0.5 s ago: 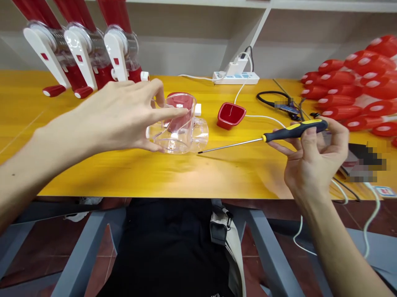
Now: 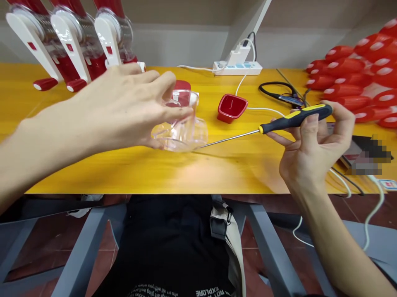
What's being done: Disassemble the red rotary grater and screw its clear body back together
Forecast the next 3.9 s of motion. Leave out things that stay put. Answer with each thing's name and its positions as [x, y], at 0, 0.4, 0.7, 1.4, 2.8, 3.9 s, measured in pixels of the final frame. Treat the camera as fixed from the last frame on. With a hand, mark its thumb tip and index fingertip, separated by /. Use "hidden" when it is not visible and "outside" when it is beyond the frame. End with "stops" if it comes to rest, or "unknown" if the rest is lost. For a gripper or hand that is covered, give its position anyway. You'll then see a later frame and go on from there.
clear plastic grater body: [179, 125] [176, 121] [172, 128] [165, 117] [167, 113] [167, 113]
black and yellow screwdriver: [267, 129] [265, 124] [263, 127] [292, 104] [279, 61] [295, 62]
left hand: [183, 149]/[177, 114] [178, 153]/[179, 109] [163, 157]/[167, 113] [169, 151]/[153, 112] [206, 84]/[205, 88] [236, 80]/[234, 83]
right hand: [318, 114]/[321, 105] [318, 108]/[321, 100] [314, 114]/[316, 107] [373, 77]/[365, 76] [315, 52]/[290, 67] [334, 58]/[306, 74]

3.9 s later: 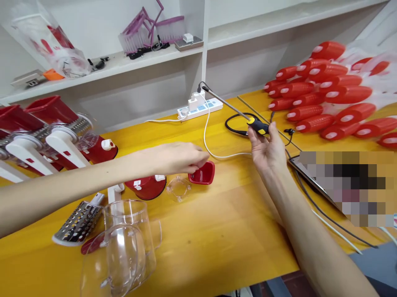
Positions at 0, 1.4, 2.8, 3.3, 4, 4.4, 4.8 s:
clear plastic grater body: [123, 247] [123, 247] [123, 247] [123, 247] [123, 247] [125, 266] [131, 254]
black and yellow screwdriver: [247, 118] [228, 138] [204, 167] outside stops
small clear plastic cover: [179, 188] [179, 188] hidden [180, 295] [186, 227] [137, 223] [142, 217]
left hand: [193, 166]/[192, 169] [183, 198]/[183, 199] unknown
right hand: [279, 120]/[262, 123] [252, 131]/[250, 130] [213, 173]/[220, 161] outside/[152, 292] outside/[162, 228] outside/[89, 240] [57, 293]/[109, 226]

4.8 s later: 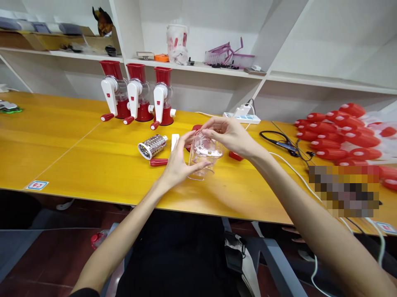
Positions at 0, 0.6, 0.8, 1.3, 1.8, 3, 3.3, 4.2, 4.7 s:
small clear plastic cover: [207, 147] [207, 147] [210, 146] [217, 143] [211, 146] stops
right hand: [200, 130]/[201, 133] [198, 131]/[203, 133] [204, 136]/[205, 133] [220, 130]/[217, 138] [213, 129]/[214, 138] [213, 139]/[216, 139] [216, 139]/[217, 140] [213, 133]/[219, 143] [214, 137]/[219, 138]

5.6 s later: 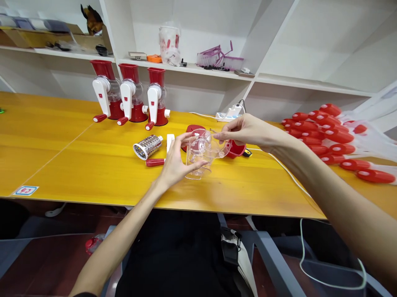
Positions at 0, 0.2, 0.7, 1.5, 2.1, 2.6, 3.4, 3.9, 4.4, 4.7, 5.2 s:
clear plastic grater body: [198, 155] [198, 155] [198, 156] [199, 156] [198, 156] [199, 157] [215, 160] [238, 106] [210, 113] stops
small clear plastic cover: [217, 145] [219, 146] [206, 147] [207, 147] [205, 148] [202, 146] [219, 153] [259, 103] [223, 104] [223, 106] [223, 107]
red grater base with white knob: [194, 133] [194, 133] [194, 133] [194, 133] [194, 133] [194, 133] [194, 133] [199, 140] [201, 150] stops
left hand: [210, 165]/[194, 135] [210, 165]/[194, 135] [209, 164]/[192, 134] [210, 164]/[193, 135] [210, 164]/[194, 135] [185, 142]/[190, 134] [209, 130]/[205, 145] [208, 141]/[194, 124] [207, 154]/[197, 136] stops
right hand: [212, 139]/[223, 144] [215, 139]/[220, 143] [210, 139]/[213, 153] [211, 134]/[221, 153] [207, 136]/[227, 145] [197, 168]/[200, 145] [209, 165]/[217, 151] [247, 110]/[253, 99] [221, 118]/[223, 103] [220, 116]/[226, 103] [217, 121]/[224, 105]

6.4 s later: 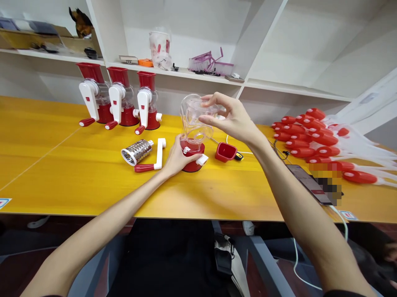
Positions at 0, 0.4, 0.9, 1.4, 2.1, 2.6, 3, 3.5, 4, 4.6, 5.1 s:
clear plastic grater body: [198, 118] [199, 123] [195, 121] [197, 121] [209, 118] [215, 142] [239, 152] [248, 156] [228, 164] [210, 150] [204, 144]
small clear plastic cover: [205, 109] [203, 109] [197, 108] [200, 109] [227, 114] [245, 143] [273, 158] [267, 147] [233, 154] [213, 140] [205, 134]
red grater base with white knob: [192, 155] [192, 155] [192, 156] [192, 155] [191, 157] [194, 157] [194, 157] [195, 155] [194, 150] [195, 139] [193, 137]
left hand: [201, 155]/[187, 134] [201, 155]/[186, 134] [201, 153]/[189, 137] [199, 150]/[189, 138] [198, 151]/[188, 135] [194, 140]/[186, 124] [225, 136]/[218, 120] [202, 156]/[191, 136] [201, 153]/[187, 136] [201, 144]/[189, 130] [194, 142]/[188, 125]
right hand: [201, 119]/[204, 110] [196, 121]/[203, 110] [184, 119]/[198, 107] [198, 123]/[200, 108] [214, 136]/[223, 107] [237, 145]/[230, 136] [262, 161]/[252, 149] [268, 160]/[269, 147] [230, 161]/[233, 151] [211, 147]/[215, 137] [208, 142]/[210, 130]

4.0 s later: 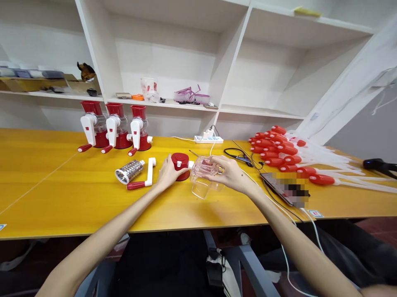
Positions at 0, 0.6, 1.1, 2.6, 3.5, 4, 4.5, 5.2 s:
clear plastic grater body: [205, 176] [192, 166] [188, 161] [187, 155] [191, 153] [190, 153] [192, 152] [196, 143]
small clear plastic cover: [208, 167] [194, 158] [188, 153] [188, 148] [192, 145] [191, 146] [193, 145] [194, 139]
red grater base with white knob: [181, 167] [182, 157] [181, 156] [179, 150] stops
steel grater drum: [130, 172] [130, 172] [130, 172] [151, 166] [160, 159] [148, 148] [160, 159] [173, 142]
white crank with red grip: [146, 179] [146, 179] [146, 179] [157, 175] [166, 169] stops
left hand: [186, 168]/[174, 155] [187, 161]/[176, 150] [181, 159]/[175, 145] [158, 182]/[155, 162] [162, 164]/[157, 150] [139, 149]/[145, 143] [154, 164]/[156, 153] [187, 150]/[185, 134]
right hand: [205, 173]/[209, 165] [192, 163]/[196, 155] [190, 159]/[192, 149] [190, 155]/[192, 145] [193, 151]/[196, 143] [193, 152]/[195, 143] [196, 150]/[198, 140] [212, 172]/[216, 153]

